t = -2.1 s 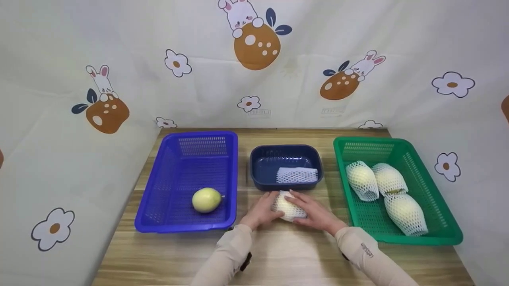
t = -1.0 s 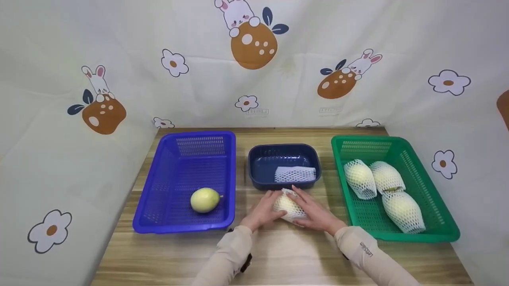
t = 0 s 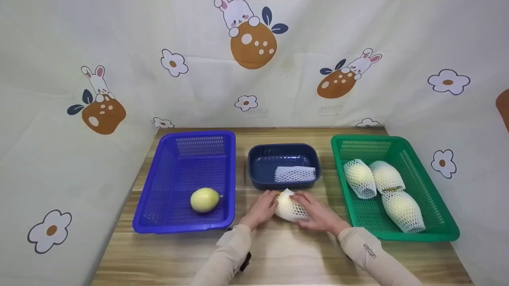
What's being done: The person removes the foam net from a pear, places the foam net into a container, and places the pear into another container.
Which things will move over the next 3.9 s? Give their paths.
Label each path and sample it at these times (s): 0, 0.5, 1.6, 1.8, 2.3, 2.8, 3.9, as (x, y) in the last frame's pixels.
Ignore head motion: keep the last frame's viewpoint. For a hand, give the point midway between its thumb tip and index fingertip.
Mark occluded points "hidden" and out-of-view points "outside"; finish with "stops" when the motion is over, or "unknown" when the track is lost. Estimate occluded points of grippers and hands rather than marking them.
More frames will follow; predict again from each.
yellow pear: (288, 205) (286, 205) (286, 205) (286, 205) (281, 205) (277, 202) (243, 175)
white foam net: (293, 206) (291, 205) (293, 208) (294, 208) (295, 208) (296, 204) (300, 173)
left hand: (276, 200) (275, 200) (281, 205) (282, 206) (278, 206) (276, 203) (241, 176)
right hand: (290, 212) (287, 209) (289, 209) (292, 207) (294, 206) (296, 201) (305, 173)

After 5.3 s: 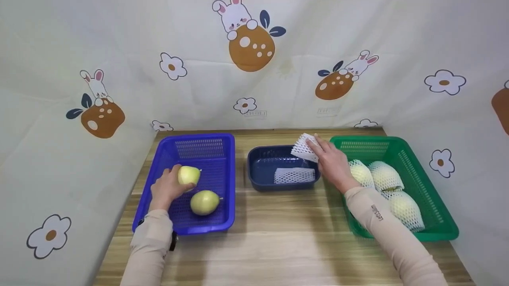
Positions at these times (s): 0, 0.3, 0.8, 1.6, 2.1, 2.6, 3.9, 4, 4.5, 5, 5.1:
yellow pear: (187, 176) (183, 179) (178, 193) (179, 204) (178, 204) (178, 205) (173, 210) stops
white foam net: (306, 149) (302, 149) (299, 151) (295, 159) (300, 169) stops
left hand: (184, 177) (179, 179) (175, 193) (178, 203) (178, 203) (176, 205) (213, 176) (221, 177) (235, 191) stops
right hand: (311, 150) (308, 151) (304, 154) (299, 161) (288, 177) (287, 179) (352, 154) (355, 160) (353, 173) (380, 179) (383, 182)

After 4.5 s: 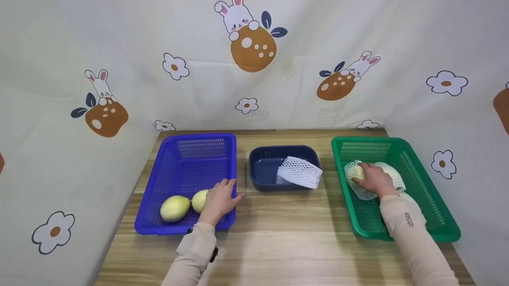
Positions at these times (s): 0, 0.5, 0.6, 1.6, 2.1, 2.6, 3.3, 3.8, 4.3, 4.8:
yellow pear: (406, 208) (406, 208) (406, 208) (402, 212) (403, 211) (399, 196) (334, 170) (299, 192) (290, 204) (289, 204)
white foam net: (408, 209) (408, 209) (408, 209) (400, 215) (402, 215) (400, 200) (333, 172) (295, 192) (287, 204) (286, 203)
right hand: (354, 174) (381, 180) (384, 182) (388, 207) (390, 207) (383, 184) (325, 171) (290, 193) (282, 206) (281, 205)

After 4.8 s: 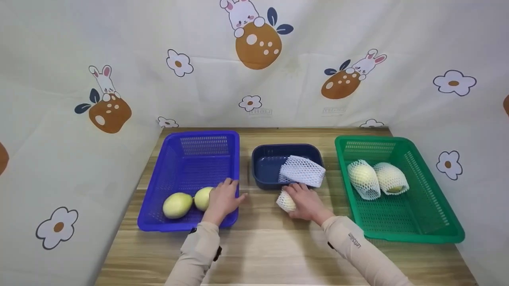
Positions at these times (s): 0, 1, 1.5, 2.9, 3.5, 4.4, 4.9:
left hand: (239, 191) (239, 191) (250, 189) (284, 202) (285, 203) (284, 201) (281, 201)
right hand: (284, 203) (281, 207) (287, 204) (292, 210) (294, 208) (292, 210) (296, 210)

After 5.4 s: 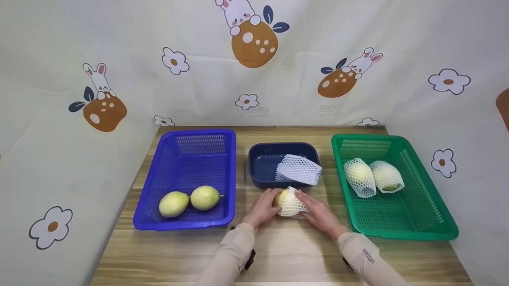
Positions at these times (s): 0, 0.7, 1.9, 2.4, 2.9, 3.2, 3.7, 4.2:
yellow pear: (288, 202) (288, 202) (284, 203) (278, 201) (269, 188) (252, 174) (228, 166) (213, 166)
white foam net: (293, 203) (296, 203) (298, 207) (301, 204) (300, 185) (307, 171) (308, 155) (308, 143)
left hand: (279, 202) (281, 202) (283, 207) (276, 205) (266, 188) (250, 176) (226, 167) (212, 168)
right hand: (295, 205) (293, 206) (297, 204) (302, 202) (305, 183) (310, 169) (314, 155) (313, 144)

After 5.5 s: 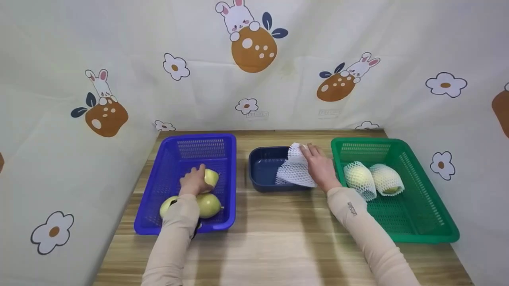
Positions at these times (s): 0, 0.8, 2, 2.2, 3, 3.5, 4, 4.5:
white foam net: (299, 156) (306, 164) stops
left hand: (205, 179) (208, 186) (218, 178) (223, 171) (242, 175) (243, 182) stops
right hand: (303, 155) (295, 172) (305, 162) (312, 157) (342, 153) (351, 163) (350, 171) (350, 173)

